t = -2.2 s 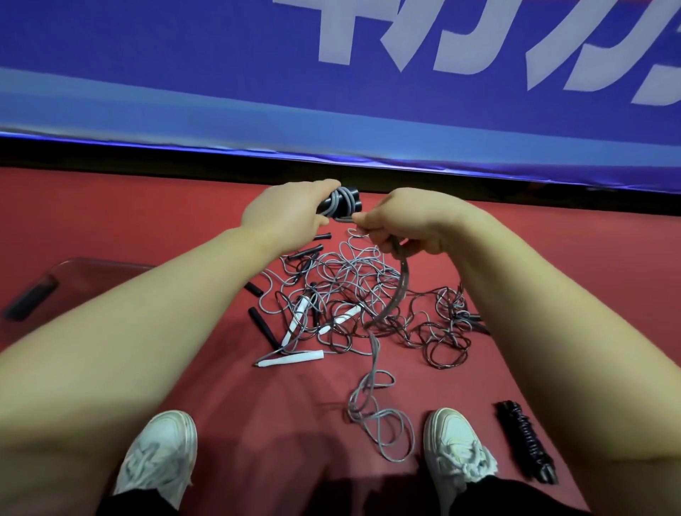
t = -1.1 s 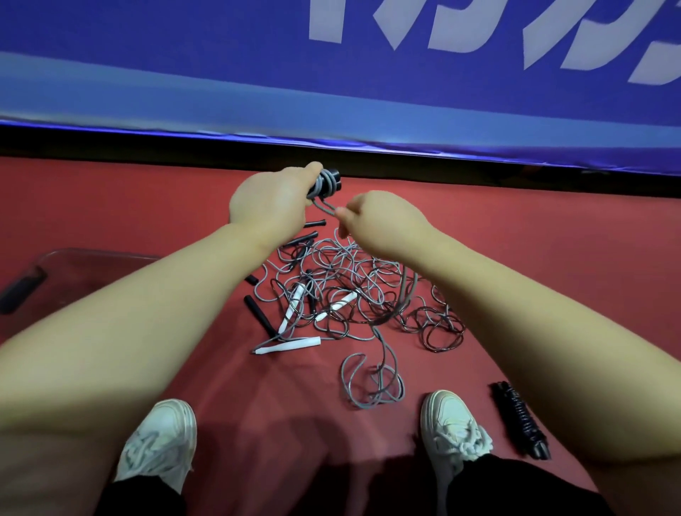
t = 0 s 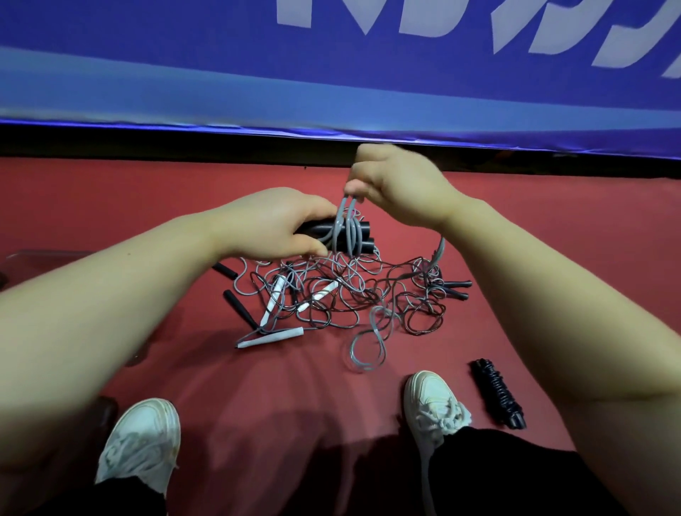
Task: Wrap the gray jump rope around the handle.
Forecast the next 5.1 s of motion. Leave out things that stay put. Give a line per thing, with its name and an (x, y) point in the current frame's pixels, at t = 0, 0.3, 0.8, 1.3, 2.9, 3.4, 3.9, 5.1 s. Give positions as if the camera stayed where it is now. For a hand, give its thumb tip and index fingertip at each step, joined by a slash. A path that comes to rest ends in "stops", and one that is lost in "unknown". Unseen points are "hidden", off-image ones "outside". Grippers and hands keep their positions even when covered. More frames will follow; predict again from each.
gray jump rope with black handles: (338, 235) (341, 206) (295, 161) (284, 165) (267, 136) (268, 152) (231, 125) (267, 42)
left hand: (327, 252)/(342, 230) (346, 235)/(342, 189) (299, 174)/(307, 114) (288, 178)/(292, 121) (269, 126)/(293, 109) unknown
right hand: (337, 181)/(352, 191) (338, 171)/(349, 203) (336, 169)/(316, 172) (308, 171)/(313, 166) unknown

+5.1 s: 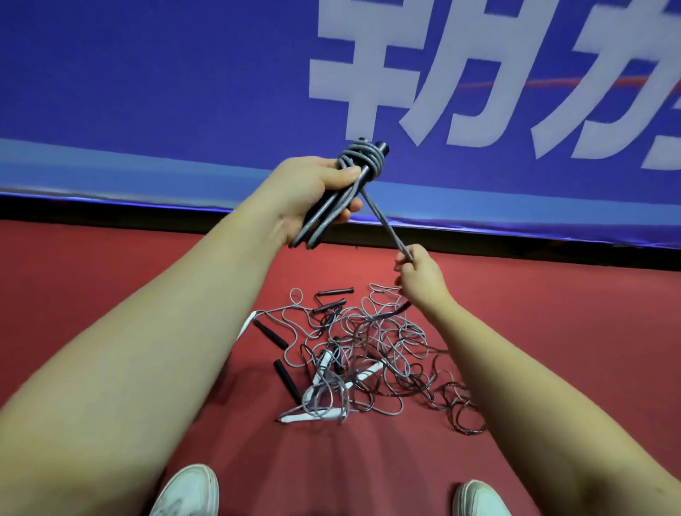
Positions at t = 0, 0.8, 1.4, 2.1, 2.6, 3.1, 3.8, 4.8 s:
gray jump rope with black handles: (349, 180) (358, 191) (339, 204) (334, 228) (360, 271) (373, 280) (391, 313) (396, 296)
left hand: (356, 173)/(365, 178) (363, 185)/(373, 191) (348, 205)/(355, 196) (331, 238)/(325, 205) (355, 274)/(364, 246) (378, 290)/(372, 262) (392, 329)/(387, 290) (404, 310)/(405, 277)
right hand: (408, 267)/(398, 261) (403, 288)/(387, 259) (358, 219)/(350, 236) (359, 264)/(357, 284) (376, 265)/(388, 271) (396, 265)/(393, 257) (398, 268)/(403, 282) (400, 311)/(416, 313)

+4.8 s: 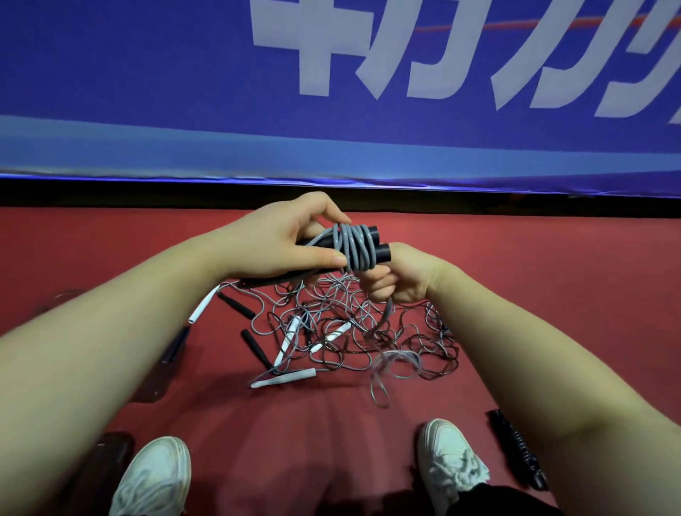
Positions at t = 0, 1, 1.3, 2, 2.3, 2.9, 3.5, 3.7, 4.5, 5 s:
gray jump rope with black handles: (343, 249) (264, 191) (278, 200) (276, 200) (271, 196) (273, 165) (252, 189) (257, 179) (263, 177) (265, 179)
left hand: (346, 260)/(349, 227) (265, 174)/(258, 181) (286, 184)/(281, 189) (283, 186)/(281, 193) (277, 180)/(282, 192) (274, 145)/(278, 160) (252, 174)/(256, 187) (259, 163)/(263, 178) (266, 162)/(271, 175) (270, 162)/(274, 174)
right hand: (351, 265)/(366, 265) (370, 266)/(371, 276) (353, 307)/(340, 273) (313, 217)/(316, 233) (309, 217)/(325, 230) (360, 217)/(345, 209) (343, 231)/(341, 263) (346, 235)/(343, 260) (368, 316)/(351, 313) (298, 198)/(294, 218)

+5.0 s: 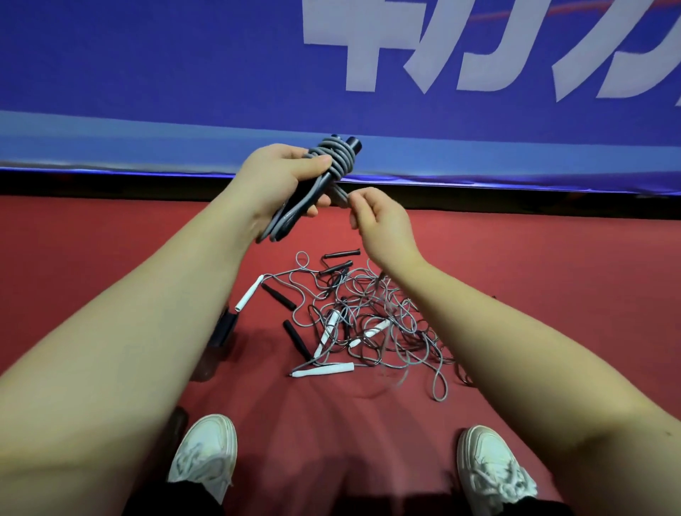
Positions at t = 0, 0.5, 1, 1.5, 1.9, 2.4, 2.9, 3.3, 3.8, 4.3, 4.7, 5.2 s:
gray jump rope with black handles: (322, 176) (324, 177) (321, 194) (329, 192) (357, 212) (381, 262) (405, 287) (425, 227) (371, 198) (342, 202) (339, 192) (333, 128)
left hand: (328, 159)/(332, 170) (329, 177)/(318, 155) (334, 206)/(335, 218) (319, 210)/(320, 212) (329, 218)/(332, 209) (347, 247)/(365, 242) (376, 289)/(379, 286) (402, 252)/(423, 214) (360, 209)/(359, 186) (330, 213)/(324, 198) (331, 202)/(331, 191) (323, 148)/(314, 131)
right hand: (352, 194)/(348, 213) (342, 189)/(335, 215) (355, 187)/(349, 211) (351, 212)/(347, 239) (362, 229)/(348, 239) (375, 238)/(401, 239) (391, 252)/(411, 263) (398, 245)/(415, 249) (414, 221)/(414, 244) (388, 229)/(379, 242) (377, 247)/(366, 265) (406, 266)/(401, 269)

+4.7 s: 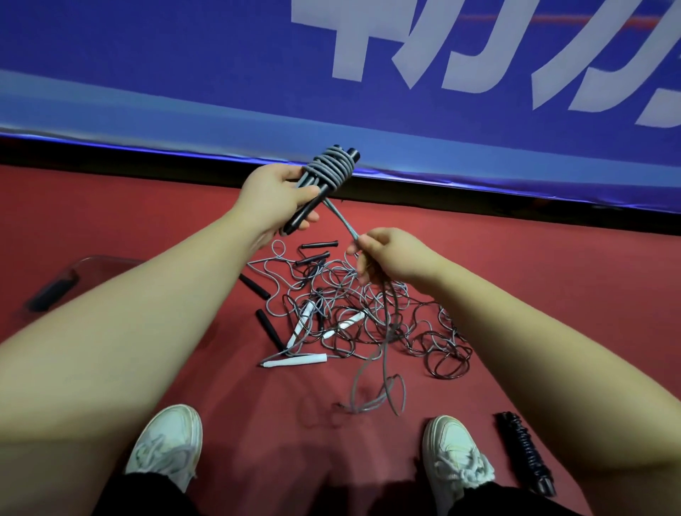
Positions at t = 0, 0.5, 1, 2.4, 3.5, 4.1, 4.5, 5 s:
gray jump rope with black handles: (322, 179) (320, 111) (339, 138) (311, 128) (345, 255) (408, 264) (397, 180) (358, 201)
left hand: (314, 189)/(315, 177) (309, 130)/(300, 112) (330, 153)/(318, 130) (299, 145)/(283, 121) (328, 254)/(329, 235) (389, 277)/(404, 247) (385, 191)/(383, 179) (344, 221)/(343, 195)
right hand: (359, 237)/(347, 255) (384, 259)/(380, 261) (356, 221)/(370, 189) (357, 286)/(350, 254) (349, 209)/(362, 238) (383, 227)/(399, 248) (389, 211)/(388, 232) (374, 213)/(369, 230)

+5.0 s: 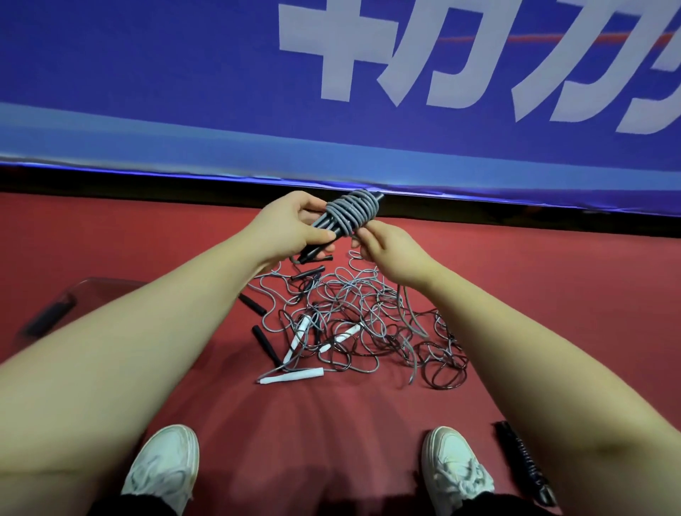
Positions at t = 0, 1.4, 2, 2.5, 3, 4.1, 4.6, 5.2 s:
gray jump rope with black handles: (344, 217) (325, 207) (346, 269) (385, 318) (425, 218) (335, 196) (330, 242) (365, 287)
left hand: (330, 237)/(329, 212) (310, 228)/(312, 188) (328, 269)/(328, 236) (362, 325)/(375, 283) (393, 239)/(398, 221) (321, 215)/(321, 206) (323, 245)/(330, 226) (337, 287)/(351, 249)
right hand: (360, 228)/(356, 245) (351, 211)/(345, 227) (357, 259)/(362, 272) (373, 265)/(394, 270) (386, 253)/(373, 255) (342, 232)/(341, 253) (346, 232)/(340, 246) (371, 241)/(376, 260)

